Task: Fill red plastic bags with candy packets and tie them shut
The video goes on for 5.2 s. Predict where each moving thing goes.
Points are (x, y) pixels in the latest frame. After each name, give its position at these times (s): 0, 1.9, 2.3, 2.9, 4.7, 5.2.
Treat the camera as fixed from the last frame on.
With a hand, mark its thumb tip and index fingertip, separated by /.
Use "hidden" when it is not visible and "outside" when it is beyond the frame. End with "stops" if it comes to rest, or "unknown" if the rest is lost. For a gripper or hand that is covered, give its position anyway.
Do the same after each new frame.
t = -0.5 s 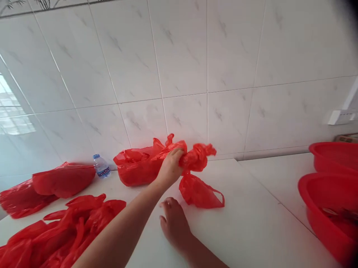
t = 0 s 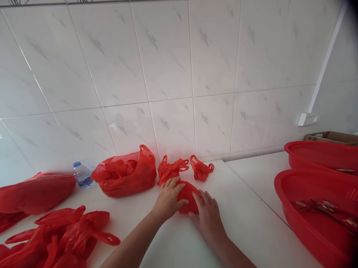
red plastic bag: (189, 198) (210, 214) (211, 217) (212, 221) (212, 218) (211, 217)
left hand: (184, 201)/(186, 187) (161, 200)/(160, 177) unknown
right hand: (194, 211)/(193, 197) (221, 218)/(218, 222) unknown

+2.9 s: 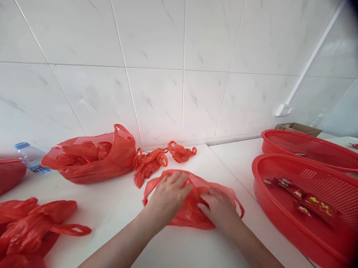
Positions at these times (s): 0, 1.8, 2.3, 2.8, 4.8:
red plastic bag: (191, 201) (191, 198) (189, 197) (189, 198) (184, 187)
handful of red candy packets: (313, 203) hidden hidden (285, 158) (199, 187)
left hand: (175, 196)/(186, 189) (165, 191)/(162, 184) (166, 190)/(164, 181) (160, 191)/(163, 190) (163, 198)/(165, 185)

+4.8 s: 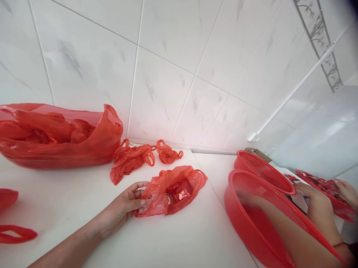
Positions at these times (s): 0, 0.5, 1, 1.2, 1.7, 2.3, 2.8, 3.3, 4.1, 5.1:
red plastic bag: (172, 191) (172, 192) (171, 196) (163, 197) (165, 196) (171, 188) (153, 219) (163, 237) (171, 227) (171, 224)
small red candy packets: hidden hidden (247, 188) (195, 190) hidden hidden hidden hidden hidden hidden
left hand: (149, 201)/(151, 186) (148, 202)/(151, 188) (146, 197)/(142, 199) (144, 195)/(137, 205) (138, 190)/(132, 202) (117, 165)/(117, 153) (110, 140)/(112, 125) (154, 181)/(166, 171) (158, 182)/(159, 191) (151, 234)/(165, 217)

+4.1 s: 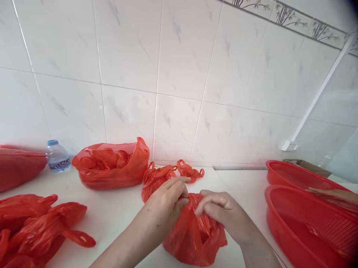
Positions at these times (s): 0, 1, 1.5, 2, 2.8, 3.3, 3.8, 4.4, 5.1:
red plastic bag: (194, 234) (195, 237) (196, 239) (196, 240) (109, 238) (34, 237) (6, 234) stops
red plastic bag: (189, 172) (189, 172) (189, 172) (189, 172) (189, 172) (189, 172) (189, 172) (190, 182) (181, 214)
left hand: (180, 196)/(182, 204) (179, 245)/(190, 230) unknown
right hand: (201, 207)/(196, 210) (210, 188)/(207, 178) unknown

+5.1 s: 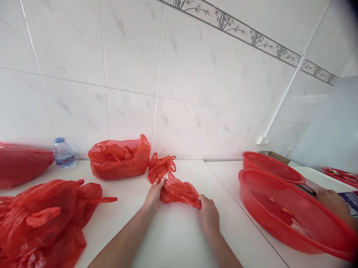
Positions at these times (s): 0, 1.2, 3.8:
red plastic bag: (180, 192) (196, 198) (195, 194)
pink and white candy packets: (298, 227) (298, 227) (252, 189)
left hand: (166, 178)/(169, 178) (176, 191)/(177, 185) (180, 186)/(183, 183)
right hand: (203, 209)/(197, 207) (216, 194)/(211, 192) (242, 184)/(240, 178)

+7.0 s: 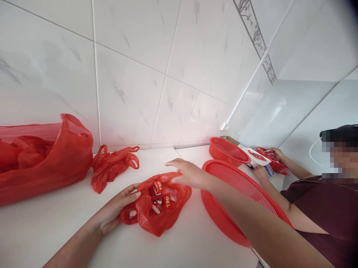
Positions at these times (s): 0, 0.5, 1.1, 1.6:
red plastic bag: (159, 204) (161, 204) (160, 203) (158, 196)
red and yellow candy packets: (162, 192) (162, 192) (162, 192) (152, 195)
left hand: (143, 193)/(146, 187) (142, 193)/(146, 188) (140, 195)/(144, 185) (119, 182)/(117, 175)
right hand: (170, 187)/(160, 173) (223, 210)/(225, 209) (204, 185)/(199, 181) (188, 174)/(190, 184)

